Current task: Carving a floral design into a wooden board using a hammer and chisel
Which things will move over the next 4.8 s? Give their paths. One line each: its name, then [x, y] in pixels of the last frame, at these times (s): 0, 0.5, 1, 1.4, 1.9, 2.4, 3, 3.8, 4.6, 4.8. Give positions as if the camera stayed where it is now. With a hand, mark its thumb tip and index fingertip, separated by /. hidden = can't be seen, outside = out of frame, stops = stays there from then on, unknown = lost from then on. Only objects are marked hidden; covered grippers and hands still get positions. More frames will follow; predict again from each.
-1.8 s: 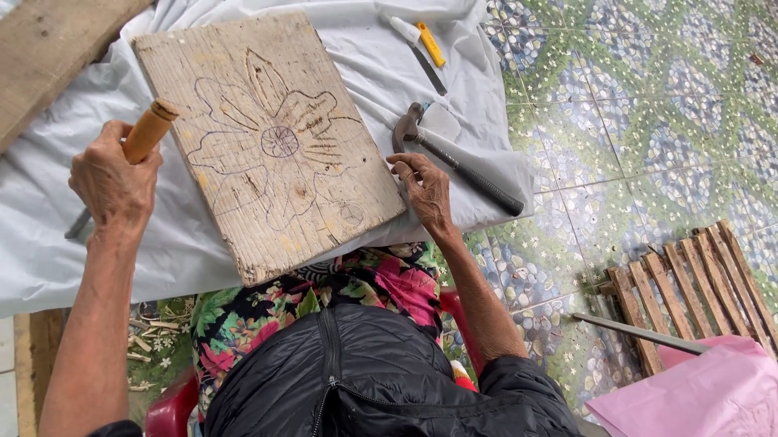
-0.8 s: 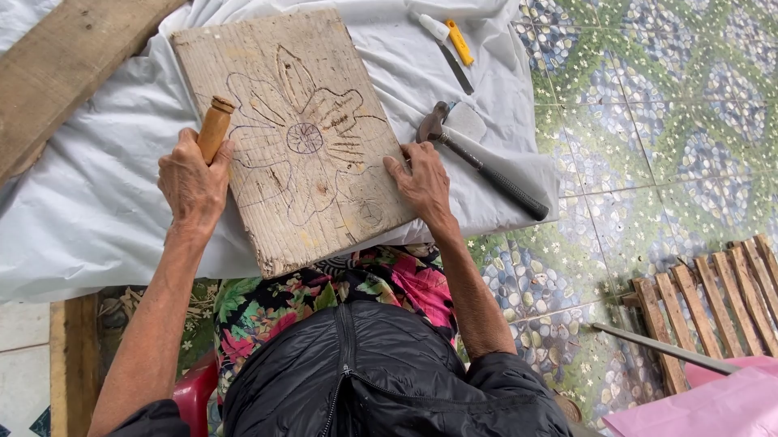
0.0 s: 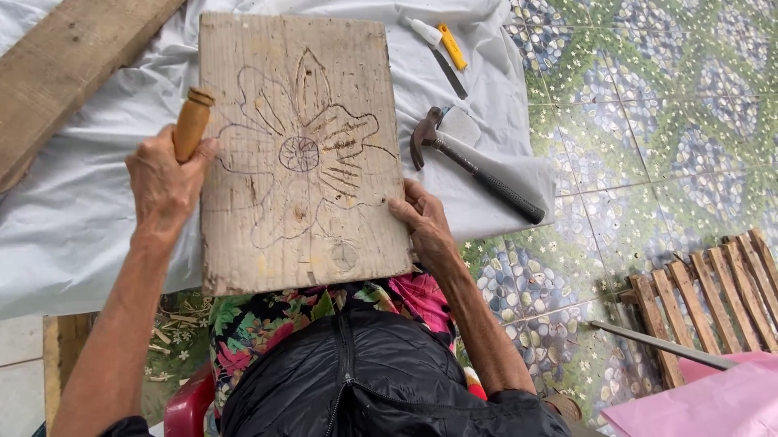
wooden board with flower design: [301, 151] [285, 139] [272, 151] stops
wooden-handled chisel: [182, 148] [192, 84] [206, 95] [224, 108] [246, 134] [220, 135] [232, 136] [246, 131] [285, 95] [290, 98]
left hand: [216, 141]/[195, 150] [231, 91]/[203, 89] unknown
right hand: [392, 203]/[388, 178] [345, 214]/[349, 193] [342, 210]/[359, 222] [350, 216]/[353, 221] [355, 207]/[356, 213] stops

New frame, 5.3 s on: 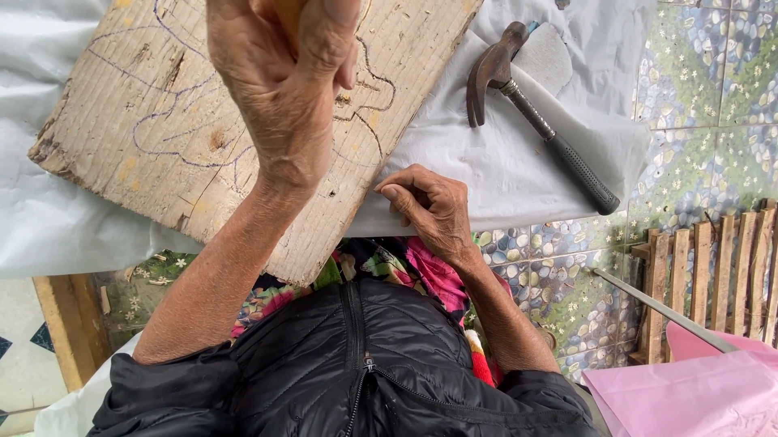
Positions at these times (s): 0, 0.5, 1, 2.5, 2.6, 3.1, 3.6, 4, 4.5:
wooden-handled chisel: [295, 36] [309, 62] [300, 51] [387, 15] [387, 14] [385, 20] [422, 19] [447, 33] [435, 40]
claw hammer with black grip: [541, 127] [541, 127] [541, 127] [541, 127] [541, 127] [541, 123] [548, 117] [730, 31] [669, 14]
left hand: outside outside [347, 1]/[320, 1] outside/[411, 22] outside/[397, 25] outside/[402, 32] [480, 21]/[466, 12] [499, 43]/[461, 42] [490, 49]/[472, 37]
right hand: [387, 187]/[381, 190] [387, 186]/[380, 189] [388, 185]/[381, 188] [517, 127]/[534, 109] [516, 125]/[533, 108] [518, 126]/[533, 102] [543, 117]/[549, 107] [726, 18]/[684, 22] outside/[653, 3]

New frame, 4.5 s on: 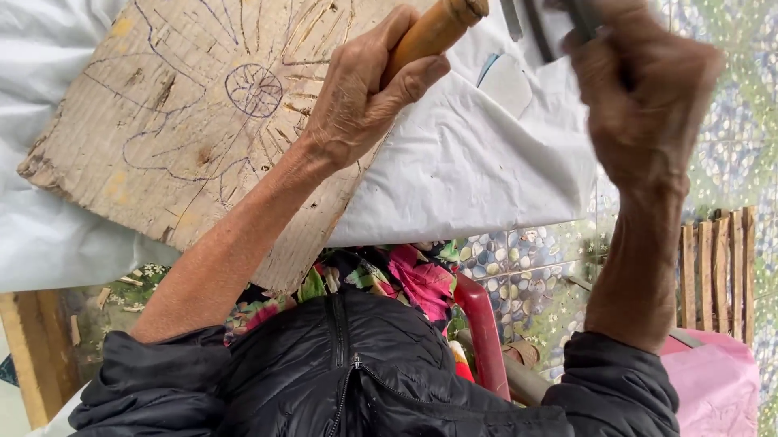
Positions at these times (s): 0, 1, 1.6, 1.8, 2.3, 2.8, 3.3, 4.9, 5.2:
wooden-handled chisel: [399, 61] [382, 70] [310, 56] [314, 55] [307, 59] [310, 59] [347, 47] [257, 30] [247, 26]
claw hammer with black grip: [596, 42] [608, 81] [541, 108] [545, 101] [539, 99] [533, 98] [623, 66] [513, 153] [513, 151]
left hand: [444, 67]/[430, 59] [428, 66]/[399, 78] [348, 15]/[332, 57] [363, 25]/[334, 55] [348, 25]/[320, 59] [354, 30]/[320, 61] [380, 44]/[383, 6] outside/[285, 21] outside/[279, 4]
right hand: [578, 22]/[576, 33] [568, 26]/[573, 106] [521, 106]/[515, 101] [528, 109]/[513, 93] [519, 107]/[505, 89] [513, 106]/[499, 87] [610, 51]/[588, 38] [489, 136]/[495, 125] [453, 375]/[419, 342]

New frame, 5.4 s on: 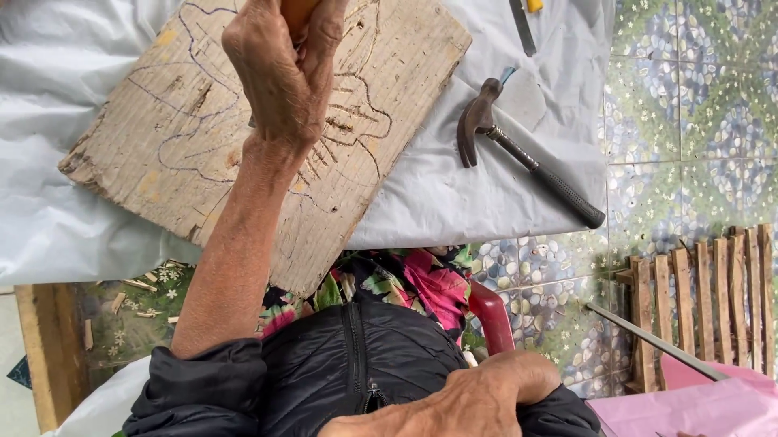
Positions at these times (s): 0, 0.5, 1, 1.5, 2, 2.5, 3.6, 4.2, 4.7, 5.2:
wooden-handled chisel: [294, 34] [302, 28] [295, 39] [303, 41] [307, 42] [297, 40] [341, 46] [364, 61] [406, 82] [425, 94]
claw hammer with black grip: [528, 161] [528, 161] [528, 161] [528, 161] [528, 161] [528, 161] [528, 161] [524, 157] [551, 138] [631, 78]
left hand: outside/[323, 10] outside outside/[330, 9] [344, 2]/[332, 32] [349, 3]/[328, 16] outside/[317, 23] [371, 25]/[405, 34] [393, 44]/[416, 38] [454, 83]/[443, 61] [469, 103]/[454, 80]
right hand: [440, 320]/[399, 300] [392, 261]/[349, 247] [393, 173]/[376, 127] [392, 168]/[350, 147] [383, 153]/[350, 128] [434, 143]/[414, 124] [495, 130]/[490, 112] [507, 149]/[518, 136] [551, 130]/[555, 120] [620, 61]/[621, 32]

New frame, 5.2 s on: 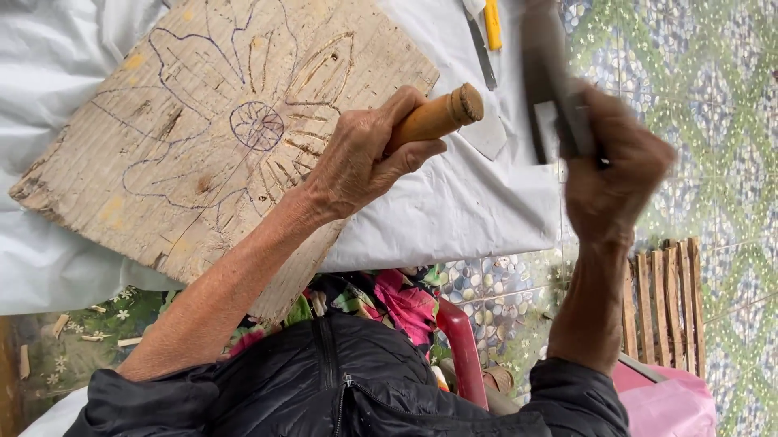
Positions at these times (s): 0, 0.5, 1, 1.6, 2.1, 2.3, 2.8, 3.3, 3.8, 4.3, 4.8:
wooden-handled chisel: [401, 134] [348, 71] [346, 88] [386, 119] [379, 114] [315, 76] [350, 95] [368, 104] [375, 111] [348, 89] [364, 111]
claw hammer with black grip: [577, 127] [529, 166] [485, 202] [608, 128] [538, 140] [502, 158] [488, 191] [512, 166] [584, 113] [526, 133] [517, 137]
left hand: [441, 145]/[428, 122] [381, 81]/[389, 59] [373, 90]/[387, 81] [423, 126]/[405, 121] [408, 118]/[403, 100] [346, 65]/[363, 76] [379, 96]/[391, 92] [399, 108]/[403, 106] [412, 119]/[397, 118] [370, 101]/[385, 104] [394, 116]/[403, 112]
right hand: [568, 114]/[568, 91] [519, 164]/[509, 162] [475, 196]/[473, 182] [578, 131]/[574, 104] [523, 121]/[515, 105] [496, 153]/[491, 136] [478, 181]/[473, 171] [503, 164]/[499, 154] [558, 82]/[562, 123] [519, 138]/[506, 128] [509, 137]/[499, 127]

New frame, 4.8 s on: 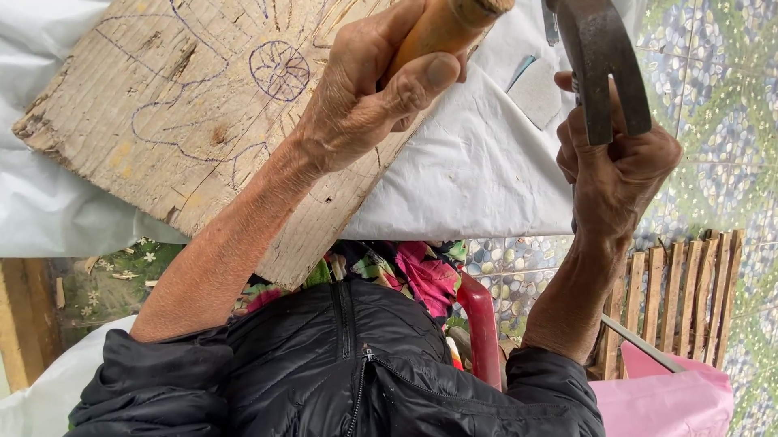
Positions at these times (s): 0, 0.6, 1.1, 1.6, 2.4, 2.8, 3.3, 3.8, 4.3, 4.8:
wooden-handled chisel: [411, 58] [407, 65] [415, 89] [430, 98] [433, 102] [428, 60] [337, 42] [397, 47] [429, 96] [443, 101]
claw hammer with black grip: [592, 103] [588, 98] [660, 102] [641, 125] [673, 110] [584, 112] [513, 178] [510, 178] [581, 157] [706, 97]
left hand: [451, 66]/[457, 64] [448, 71]/[458, 70] [465, 100]/[441, 103] [478, 115]/[446, 114] [477, 119]/[452, 119] [449, 86]/[459, 86] outside [431, 50]/[444, 59] [480, 111]/[449, 108] [488, 117]/[455, 111]
right hand: [580, 104]/[566, 90] [577, 92]/[565, 74] [657, 99]/[632, 70] [640, 110]/[650, 83] [671, 87]/[649, 76] [564, 123]/[551, 105] [484, 167]/[491, 154] [482, 167]/[488, 157] [590, 153]/[586, 143] [695, 73]/[682, 65]

